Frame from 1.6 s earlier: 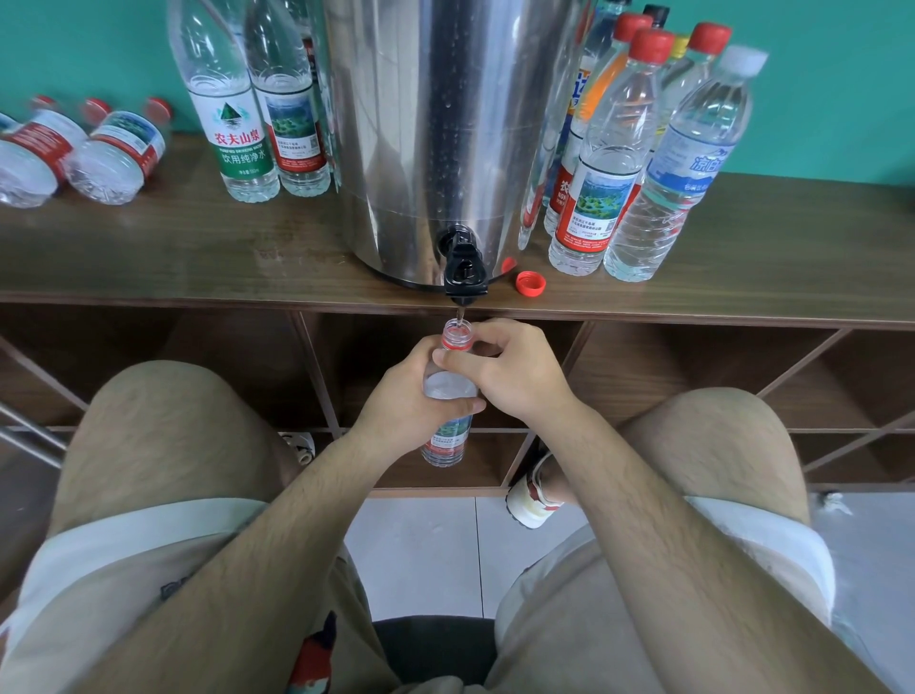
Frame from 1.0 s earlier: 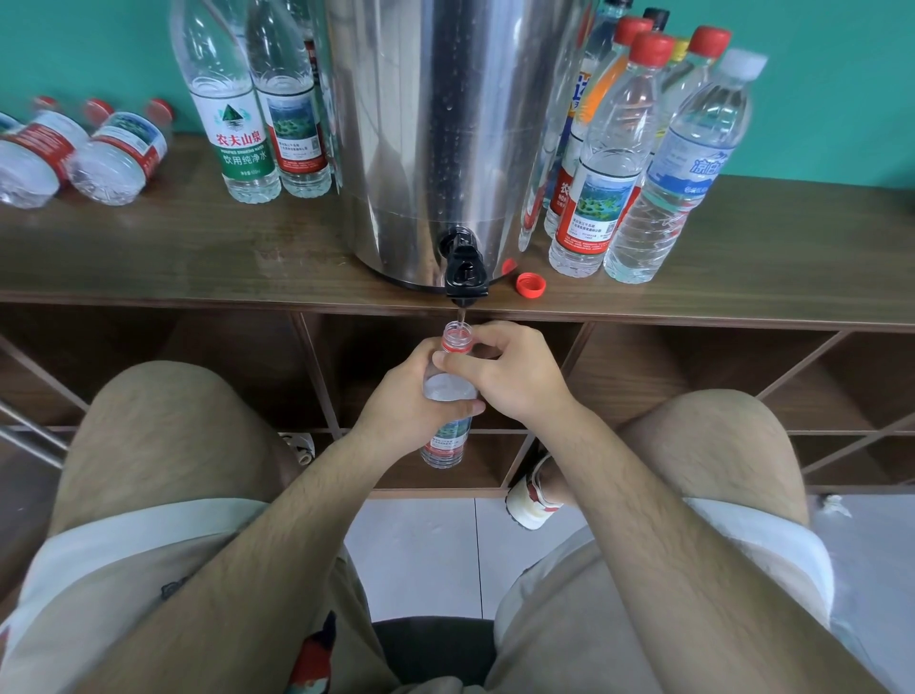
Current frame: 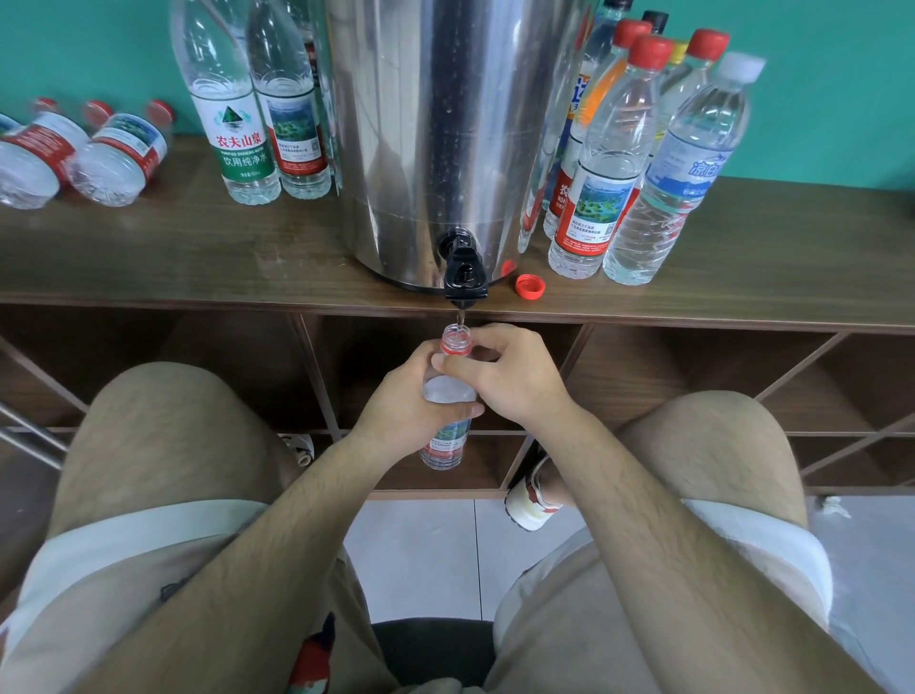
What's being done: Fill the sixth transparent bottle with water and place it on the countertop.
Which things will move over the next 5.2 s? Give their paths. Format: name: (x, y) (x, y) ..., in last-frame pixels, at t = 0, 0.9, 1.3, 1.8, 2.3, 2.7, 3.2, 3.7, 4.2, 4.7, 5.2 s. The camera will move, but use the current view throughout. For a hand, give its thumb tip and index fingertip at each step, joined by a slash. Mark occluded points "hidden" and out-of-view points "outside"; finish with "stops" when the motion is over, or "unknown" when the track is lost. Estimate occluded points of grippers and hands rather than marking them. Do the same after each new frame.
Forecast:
right hand: (440, 352)/(442, 342) (440, 352)/(444, 343) (440, 352)/(444, 343) (440, 346)/(445, 334) (443, 332)/(450, 323) (439, 337)/(451, 324) (422, 357)/(451, 338) stops

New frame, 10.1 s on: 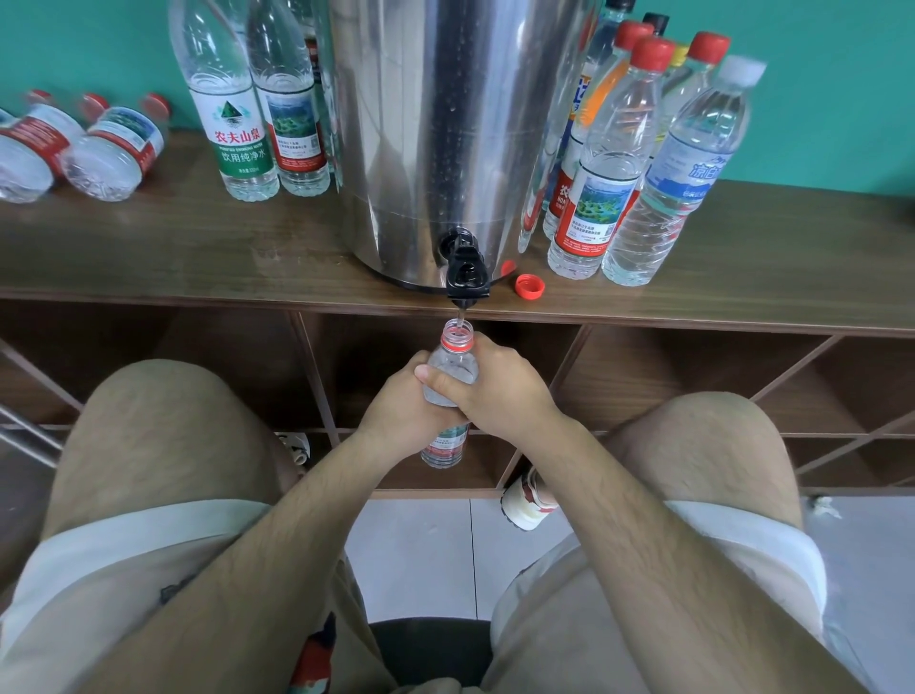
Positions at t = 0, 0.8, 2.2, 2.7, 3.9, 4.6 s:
red bottle cap: (529, 286) (529, 286) hidden hidden (498, 316) (481, 338)
black dispenser tap lever: (467, 279) (467, 279) (468, 278) (469, 267) (469, 216) (469, 216)
right hand: (419, 363)/(445, 353) (492, 302)/(490, 276) (514, 297)/(486, 265) (526, 277)/(487, 250) (490, 334)/(488, 296) (464, 348)/(468, 334)

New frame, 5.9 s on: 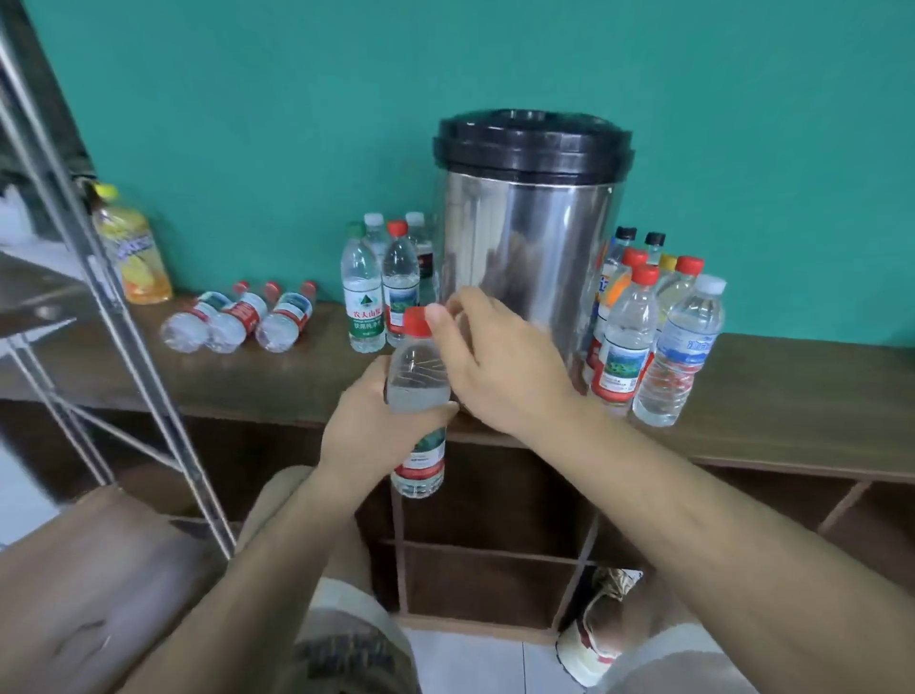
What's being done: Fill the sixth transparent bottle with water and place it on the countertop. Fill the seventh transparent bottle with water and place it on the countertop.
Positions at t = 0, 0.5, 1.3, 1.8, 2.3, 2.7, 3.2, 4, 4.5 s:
clear bottle with red label: (417, 411) (364, 320) (381, 298) stops
red bottle cap: (417, 321) (364, 250) (379, 237) stops
clear bottle with red label: (287, 319) (287, 319) (287, 319) (286, 307) (314, 348) (405, 420) (460, 507) (478, 493) (494, 494)
red bottle cap: (309, 289) (309, 289) (309, 289) (295, 283) (291, 316) (352, 349) (426, 381) (552, 436) (565, 413)
left hand: (455, 405)/(426, 364) (388, 307)/(358, 288) (299, 316)/(283, 300) (279, 315)/(275, 313) (303, 351)/(297, 364) (410, 384)/(395, 399) (487, 540)/(474, 479) (497, 522)/(496, 466) (515, 511)/(503, 455)
right hand: (431, 307)/(447, 320) (354, 351)/(384, 298) (330, 359)/(318, 311) (299, 365)/(295, 313) (321, 381)/(330, 353) (424, 497)/(441, 454) (512, 452)/(531, 504) (546, 449)/(540, 427) (562, 416)/(572, 409)

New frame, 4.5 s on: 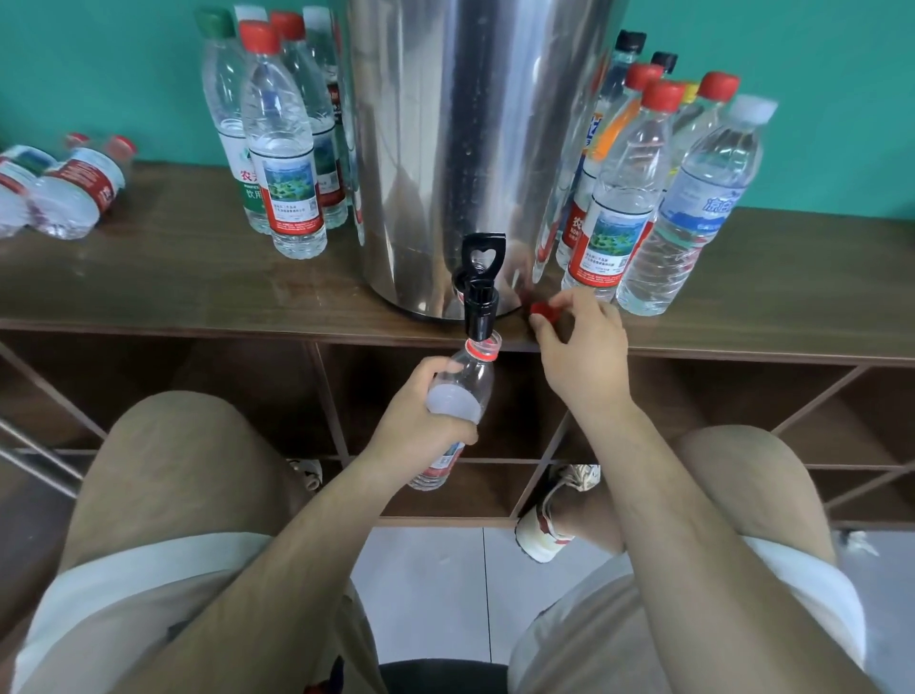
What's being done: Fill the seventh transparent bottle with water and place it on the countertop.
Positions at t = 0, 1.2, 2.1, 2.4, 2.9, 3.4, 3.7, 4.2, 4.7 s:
black dispenser tap lever: (482, 258) (474, 299) (473, 314) stops
right hand: (539, 316)/(552, 307) (475, 331)/(465, 280) (460, 374)/(466, 364) stops

